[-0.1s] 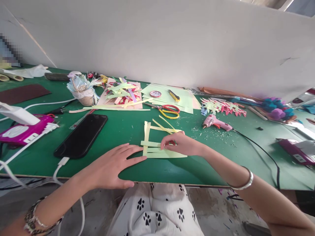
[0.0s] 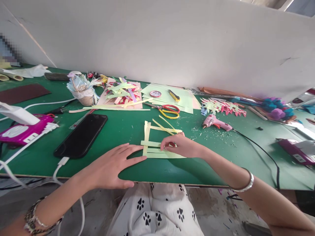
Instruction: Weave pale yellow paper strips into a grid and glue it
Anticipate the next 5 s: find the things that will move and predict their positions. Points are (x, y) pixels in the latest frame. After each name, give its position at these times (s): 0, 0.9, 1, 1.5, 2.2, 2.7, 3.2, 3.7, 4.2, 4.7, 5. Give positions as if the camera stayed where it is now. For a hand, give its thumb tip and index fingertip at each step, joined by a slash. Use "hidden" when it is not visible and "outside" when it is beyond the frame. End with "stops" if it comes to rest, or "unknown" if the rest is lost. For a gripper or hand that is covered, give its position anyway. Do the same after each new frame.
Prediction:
right hand: (165, 147)/(162, 152) (157, 146)/(154, 147) (157, 145)/(154, 147) (160, 151)/(156, 147) (161, 145)/(158, 147) (161, 144)/(155, 143) (153, 147)/(153, 147) (153, 148)/(154, 150) (157, 145)/(157, 144) stops

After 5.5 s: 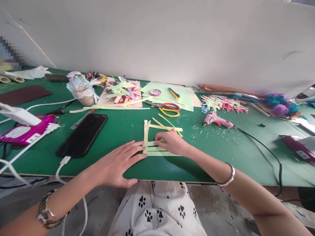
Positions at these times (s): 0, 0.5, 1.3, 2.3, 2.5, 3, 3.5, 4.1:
pale green paper strip: (154, 143) (154, 144) (157, 145) (162, 144) stops
left hand: (135, 178)/(148, 157) (135, 179)/(148, 158) (135, 178)/(148, 158) (142, 191)/(149, 160) (143, 190)/(149, 160) (142, 191)/(150, 160) (142, 193)/(151, 160) (153, 162)/(153, 146)
right hand: (154, 141)/(157, 145) (156, 142)/(159, 146) (162, 142)/(167, 148) (146, 129)/(152, 135) (146, 133)/(152, 135) (153, 126)/(151, 125) (172, 156)/(168, 152) (174, 151)/(171, 153)

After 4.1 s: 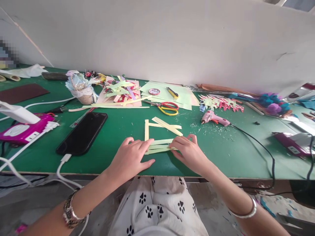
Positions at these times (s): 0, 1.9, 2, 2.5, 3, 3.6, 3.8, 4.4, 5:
pale green paper strip: (161, 142) (154, 143) stops
pale green paper strip: (159, 147) (147, 139) (143, 134) (160, 147) (164, 147) (165, 146) (164, 147) (161, 148) (159, 151)
pale green paper strip: (158, 151) (172, 147) (172, 147) (156, 150) (163, 151) (163, 151) (162, 151) (159, 152) (155, 152)
left hand: (153, 158)/(153, 143) (145, 144)/(143, 148) (145, 144)/(141, 154) (145, 145)/(140, 159) (144, 148)/(144, 151) (143, 146)/(145, 150) (144, 146)/(144, 151) (145, 146)/(143, 154) (146, 145)/(142, 155)
right hand: (173, 147)/(170, 150) (221, 145)/(195, 139) (193, 142)/(178, 139) (166, 143)/(170, 129) (181, 145)/(178, 140) (179, 144)/(176, 139) (172, 145)/(176, 143) (170, 146)/(170, 143) (162, 149)/(162, 146)

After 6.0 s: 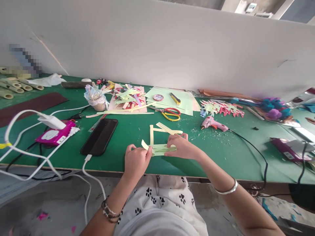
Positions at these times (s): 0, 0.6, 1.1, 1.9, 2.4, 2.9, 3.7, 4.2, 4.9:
pale green paper strip: (162, 149) (164, 148) (162, 150) (158, 148) (159, 148) (153, 142) stops
pale green paper strip: (159, 154) (166, 152) stops
left hand: (150, 147)/(149, 155) (155, 151)/(155, 148) (152, 149)/(154, 147) (155, 149)/(155, 147) (156, 147)/(154, 151) (154, 145)/(151, 153) stops
right hand: (165, 153)/(169, 151) (176, 150)/(163, 148) (169, 152)/(166, 146) (171, 142)/(166, 147) (161, 141)/(152, 138) (168, 150)/(166, 144) (162, 146)/(163, 145) (160, 149)/(159, 144) (163, 142)/(159, 146)

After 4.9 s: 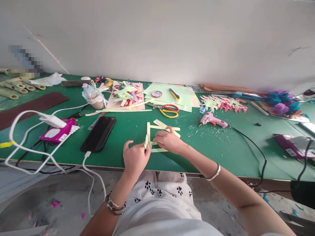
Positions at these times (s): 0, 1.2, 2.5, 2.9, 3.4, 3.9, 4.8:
long folded pale yellow paper strip: (164, 126) (164, 126) (164, 127) (165, 127) (172, 119) (161, 137) (158, 144)
pale green paper strip: (154, 143) hidden (164, 141) stops
right hand: (159, 140)/(155, 143) (154, 136)/(153, 142) (169, 130)/(168, 124) (170, 129)/(168, 128) (170, 124)/(170, 124) (159, 145)/(159, 148) (155, 150)/(154, 152)

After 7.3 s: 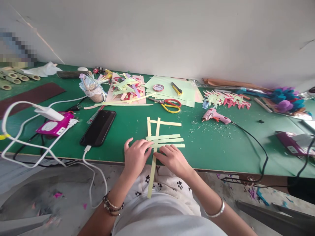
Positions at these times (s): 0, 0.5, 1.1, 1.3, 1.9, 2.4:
long folded pale yellow paper strip: (155, 156) (155, 155) (159, 151) (160, 149) (159, 152) (159, 152)
left hand: (150, 146)/(155, 144) (150, 146)/(155, 144) (150, 145)/(154, 145) (150, 143)/(153, 146) (173, 139)/(184, 140) (174, 140)/(181, 140)
right hand: (159, 155)/(156, 155) (156, 166)/(147, 164) (163, 154)/(156, 152) (169, 146)/(162, 145) (165, 148)/(160, 149) (165, 149)/(159, 149)

